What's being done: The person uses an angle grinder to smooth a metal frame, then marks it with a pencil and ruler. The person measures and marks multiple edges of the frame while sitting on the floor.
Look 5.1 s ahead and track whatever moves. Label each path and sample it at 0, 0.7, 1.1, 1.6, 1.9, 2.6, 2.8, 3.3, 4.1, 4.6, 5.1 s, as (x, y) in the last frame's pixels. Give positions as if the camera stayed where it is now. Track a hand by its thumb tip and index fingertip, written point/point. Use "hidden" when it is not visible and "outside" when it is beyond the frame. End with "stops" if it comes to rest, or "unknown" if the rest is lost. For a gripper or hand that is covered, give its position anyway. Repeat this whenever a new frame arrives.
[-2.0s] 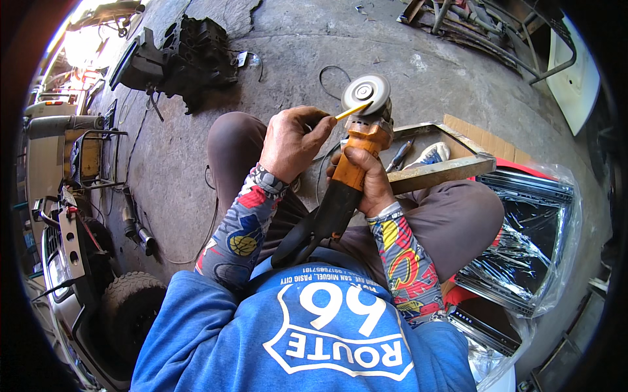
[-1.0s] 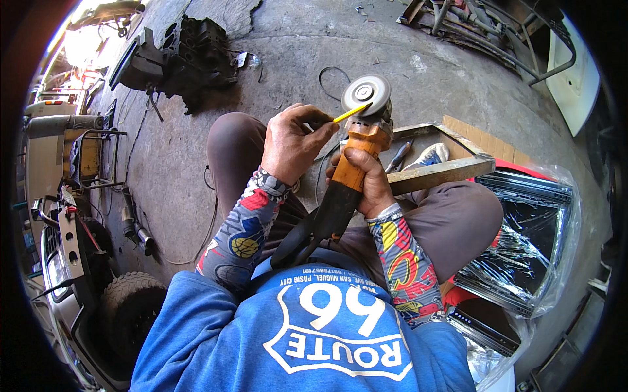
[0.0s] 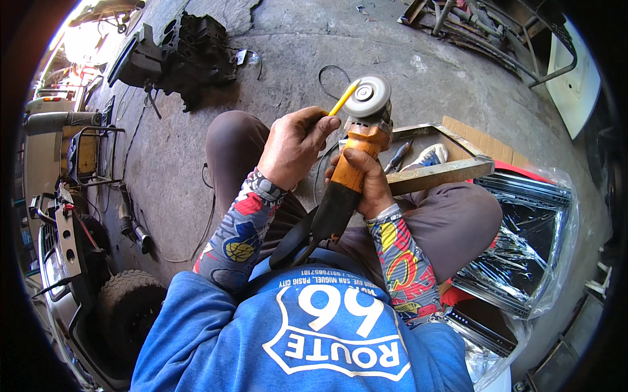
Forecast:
orange and black angle grinder: (353, 166) (354, 166) (353, 166) (353, 167) (353, 168) (378, 150) (390, 149) (383, 148) (380, 142) (335, 104) (301, 99)
yellow pencil: (338, 107) (343, 121) (341, 122) (339, 123) (336, 124) (330, 150) (335, 149) (329, 155) (338, 146) (314, 114) (286, 108)
left hand: (332, 118)/(332, 130) (333, 130)/(328, 144) (331, 131)/(326, 144) (332, 134)/(326, 137) (329, 137)/(322, 136) (349, 183)/(324, 170) (356, 199)/(327, 167) (358, 196)/(333, 183) (355, 195)/(348, 160) (340, 129)/(331, 131) (314, 110)/(301, 119)
right hand: (349, 150)/(341, 151) (351, 150)/(342, 149) (351, 151)/(341, 150) (351, 152)/(341, 151) (350, 152)/(340, 152) (378, 139)/(366, 139) (392, 137)/(389, 132) (384, 136)/(380, 135) (369, 138)/(365, 132) (371, 142)/(377, 104) (426, 111)/(432, 87)

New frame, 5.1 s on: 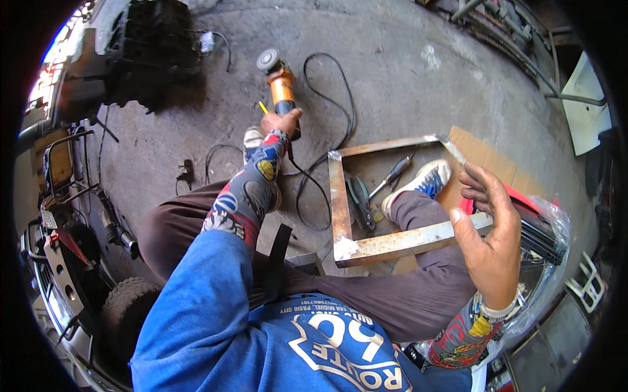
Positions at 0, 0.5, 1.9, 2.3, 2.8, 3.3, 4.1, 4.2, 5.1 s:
orange and black angle grinder: (282, 92) (289, 104) stops
yellow pencil: (264, 110) (268, 118) (251, 233) (267, 225) (286, 225) stops
welded rectangular metal frame: (407, 230) (404, 231) (408, 203) (406, 203) (408, 215) stops
left hand: (299, 112)/(282, 121) (301, 131)/(281, 130) (270, 220)/(286, 205) (308, 228)/(309, 219) (323, 239)/(322, 236) stops
right hand: (457, 217)/(473, 170) (420, 246)/(419, 202) (386, 243)/(388, 218) (389, 240)/(390, 215) (392, 246)/(394, 229) (391, 249)/(393, 230) (392, 248)/(395, 231) (391, 249)/(395, 231) (397, 248)/(394, 230)

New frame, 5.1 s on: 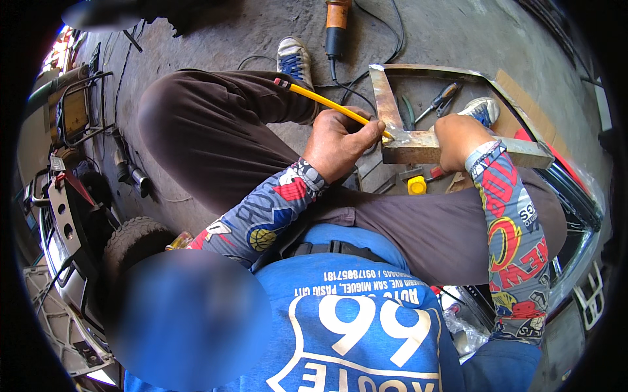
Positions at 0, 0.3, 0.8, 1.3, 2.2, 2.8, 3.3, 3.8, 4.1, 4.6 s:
yellow pencil: (334, 106) (334, 104) (294, 82) (484, 58) (521, 114) (518, 121) stops
welded rectangular metal frame: (459, 139) (461, 137) (464, 128) (492, 130) (467, 143) stops
left hand: (380, 126)/(376, 132) (381, 126)/(377, 131) (346, 74)/(349, 75) (521, 92)/(515, 90) (536, 147)/(531, 146) (534, 153)/(528, 152) stops
right hand: (453, 162)/(448, 144) (454, 165)/(451, 145) (448, 143)/(442, 129) (401, 118)/(403, 101) (395, 163)/(394, 149) (393, 168)/(390, 155) (393, 166)/(389, 152) stops

